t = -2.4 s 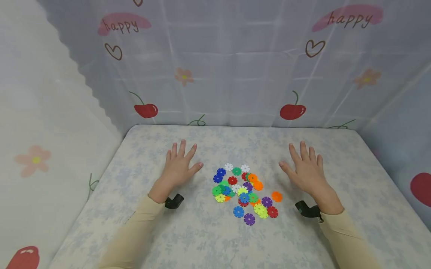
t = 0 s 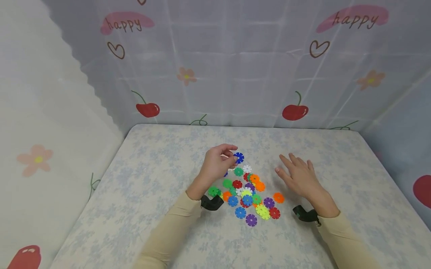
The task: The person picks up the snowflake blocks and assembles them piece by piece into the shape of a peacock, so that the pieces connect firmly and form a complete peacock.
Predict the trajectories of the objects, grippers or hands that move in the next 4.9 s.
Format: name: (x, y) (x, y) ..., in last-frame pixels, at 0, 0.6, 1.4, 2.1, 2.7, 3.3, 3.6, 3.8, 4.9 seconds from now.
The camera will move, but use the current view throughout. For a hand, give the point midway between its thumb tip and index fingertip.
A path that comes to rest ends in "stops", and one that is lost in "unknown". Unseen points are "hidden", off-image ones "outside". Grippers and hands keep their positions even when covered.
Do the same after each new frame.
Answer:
dark blue snowflake block: (238, 158) (240, 157) (236, 154) (236, 158) (235, 156) (241, 154) (241, 156) (242, 157) (242, 172)
orange snowflake block: (255, 179) (254, 179) (248, 155) (243, 159) (243, 158) (250, 153) (249, 154) (251, 153) (241, 162)
light green snowflake block: (227, 183) (227, 183) (227, 183) (227, 183) (227, 183) (227, 183) (227, 183) (230, 178) (237, 166)
left hand: (239, 154) (238, 159) (235, 154) (237, 159) (235, 158) (233, 165) (230, 183) (230, 173) (236, 164)
right hand: (279, 164) (256, 180) (250, 159) (246, 162) (244, 160) (246, 160) (245, 160) (247, 161) (247, 170)

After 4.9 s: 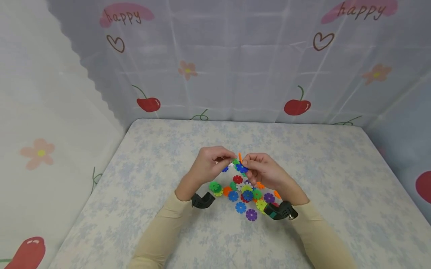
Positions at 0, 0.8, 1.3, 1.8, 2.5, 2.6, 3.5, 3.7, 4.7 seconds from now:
dark blue snowflake block: (241, 167) (240, 155) (240, 155) (241, 155) (239, 160) (241, 152) (245, 151) (245, 151) (247, 148)
orange snowflake block: (240, 158) (243, 147) (246, 147) (247, 148) (243, 151) (245, 144) (250, 143) (252, 142) (255, 141)
light green snowflake block: (236, 161) (235, 148) (238, 145) (238, 146) (235, 151) (238, 144) (243, 142) (243, 142) (247, 139)
dark blue snowflake block: (225, 169) (223, 168) (230, 150) (231, 152) (234, 157) (234, 148) (238, 146) (238, 146) (240, 142)
red snowflake block: (238, 179) (238, 179) (238, 179) (238, 179) (238, 179) (238, 179) (237, 177) (236, 176) (232, 151)
left hand: (236, 159) (226, 168) (231, 152) (232, 154) (235, 156) (235, 152) (240, 178) (240, 177) (235, 153)
right hand: (247, 166) (245, 156) (245, 157) (247, 158) (245, 160) (247, 154) (250, 153) stops

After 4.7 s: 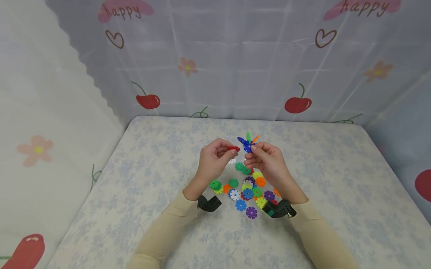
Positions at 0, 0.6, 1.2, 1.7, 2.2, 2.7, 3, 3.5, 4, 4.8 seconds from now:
dark blue snowflake block: (249, 146) (246, 149) (242, 154) (252, 145) (254, 144) (253, 144) (248, 147) (246, 148) (246, 148) (242, 150)
orange snowflake block: (256, 139) (254, 142) (250, 147) (260, 140) (262, 139) (262, 139) (258, 141) (256, 142) (256, 145) (252, 149)
light green snowflake block: (249, 137) (246, 139) (243, 147) (254, 136) (254, 135) (255, 135) (251, 137) (249, 139) (249, 139) (247, 145)
dark blue snowflake block: (241, 140) (239, 142) (235, 149) (246, 138) (247, 137) (247, 137) (244, 138) (241, 140) stops
red snowflake block: (233, 149) (236, 150) (235, 156) (243, 145) (244, 144) (243, 144) (240, 145) (237, 147) stops
green snowflake block: (233, 183) (233, 183) (233, 183) (233, 183) (234, 183) (238, 160) (237, 155) stops
left hand: (236, 151) (238, 152) (240, 158) (235, 162) (237, 183) (238, 163) (238, 156) stops
right hand: (253, 149) (251, 152) (248, 159) (256, 151) (257, 149) (257, 148) (253, 150) (251, 152) (251, 154) (245, 156)

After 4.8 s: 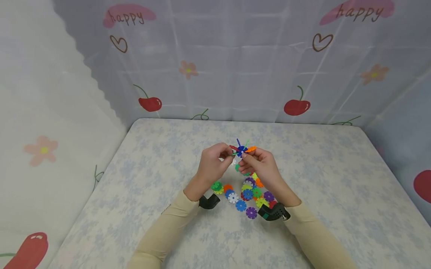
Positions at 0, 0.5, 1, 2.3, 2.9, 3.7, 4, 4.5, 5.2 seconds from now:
dark blue snowflake block: (241, 151) (241, 151) (241, 152) (237, 152) (233, 148) (220, 144) (218, 144) (218, 144) (223, 146)
orange snowflake block: (251, 149) (251, 150) (251, 151) (246, 154) (241, 153) (229, 148) (226, 149) (225, 150) (232, 152)
light green snowflake block: (246, 146) (247, 144) (247, 144) (245, 147) (241, 146) (228, 140) (227, 143) (226, 144) (232, 146)
dark blue snowflake block: (238, 143) (239, 143) (239, 143) (238, 144) (235, 141) (222, 136) (220, 137) (222, 137) (228, 139)
red snowflake block: (233, 147) (233, 147) (233, 148) (230, 147) (227, 143) (214, 138) (213, 137) (214, 136) (220, 138)
green snowflake block: (235, 154) (235, 153) (235, 154) (227, 153) (224, 148) (211, 145) (209, 143) (210, 141) (215, 143)
yellow snowflake block: (246, 188) (246, 188) (246, 188) (246, 188) (246, 188) (246, 188) (247, 188) (245, 184) (244, 156)
left hand: (234, 155) (233, 155) (234, 156) (238, 156) (234, 153) (223, 148) (223, 146) (222, 146) (225, 150)
right hand: (244, 157) (244, 157) (243, 158) (237, 160) (237, 162) (250, 187) (251, 188) (254, 186) (248, 162)

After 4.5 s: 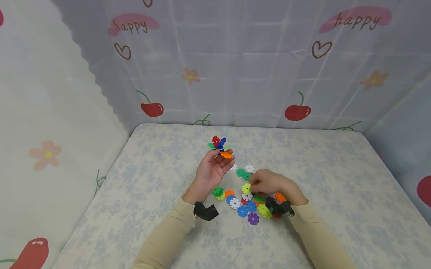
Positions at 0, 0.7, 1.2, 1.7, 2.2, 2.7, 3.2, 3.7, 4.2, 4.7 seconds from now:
dark blue snowflake block: (220, 148) (224, 150) (227, 151) (229, 152) (230, 152) (231, 151) (229, 152) (230, 152) (225, 147) (221, 148)
orange snowflake block: (226, 155) (233, 157) (235, 159) (236, 160) (237, 159) (238, 159) (237, 158) (238, 158) (230, 154) (224, 156)
light green snowflake block: (227, 148) (233, 150) (235, 152) (237, 153) (238, 151) (240, 153) (237, 152) (238, 151) (233, 147) (228, 153)
dark blue snowflake block: (223, 142) (229, 143) (231, 145) (233, 147) (233, 146) (236, 146) (232, 146) (233, 146) (228, 140) (227, 143)
red snowflake block: (215, 140) (221, 143) (223, 144) (225, 146) (225, 146) (227, 145) (224, 146) (225, 146) (221, 140) (220, 140)
green snowflake block: (211, 145) (216, 148) (217, 149) (218, 151) (220, 152) (222, 150) (220, 152) (220, 152) (215, 144) (214, 143)
yellow snowflake block: (246, 188) (244, 160) (245, 162) (246, 163) (244, 162) (245, 162) (245, 159) (246, 159) (238, 157) (228, 163)
left hand: (223, 150) (227, 155) (229, 154) (230, 156) (233, 158) (235, 161) (235, 161) (234, 161) (224, 152) (221, 151)
right hand: (255, 190) (249, 167) (250, 168) (251, 169) (249, 167) (250, 167) (247, 163) (246, 163) (248, 160) (247, 176)

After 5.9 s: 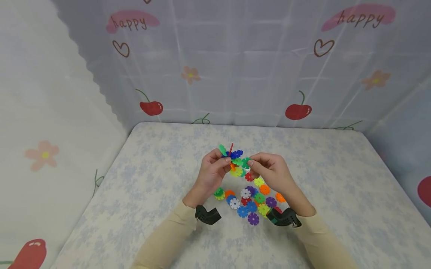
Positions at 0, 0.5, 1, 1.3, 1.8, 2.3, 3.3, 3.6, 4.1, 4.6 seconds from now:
orange snowflake block: (233, 167) (233, 168) (235, 167) (225, 160) (226, 162) (227, 165) hidden hidden (232, 172) (227, 167)
light green snowflake block: (238, 161) (239, 164) (240, 163) (229, 156) (231, 157) (233, 160) (238, 167) (237, 166) (239, 170) (235, 164)
dark blue snowflake block: (237, 154) (238, 156) (240, 154) (230, 148) (233, 151) (235, 154) (241, 160) (241, 159) (242, 163) (238, 158)
red snowflake block: (231, 149) (232, 150) (234, 149) (224, 143) (228, 145) (231, 147) (238, 153) (238, 153) (240, 155) (237, 150)
green snowflake block: (223, 150) (223, 152) (226, 150) (217, 143) (221, 144) (223, 146) (231, 151) (230, 151) (232, 154) (230, 147)
yellow snowflake block: (236, 171) (237, 170) (238, 172) (228, 167) (228, 170) (229, 173) (230, 173) (228, 172) (230, 175) (226, 173)
green snowflake block: (246, 162) (248, 164) (247, 163) (236, 159) (237, 161) (240, 164) (243, 170) (241, 169) (245, 172) (240, 171)
red snowflake block: (249, 176) (249, 176) (249, 176) (249, 176) (250, 176) (250, 178) (252, 159) (251, 158) (250, 161) (247, 159)
left hand: (227, 161) (229, 162) (231, 160) (223, 151) (226, 152) (228, 155) (235, 159) (235, 161) (237, 165) (232, 158)
right hand: (250, 164) (253, 165) (251, 163) (252, 170) (252, 178) (251, 182) (254, 163) stops

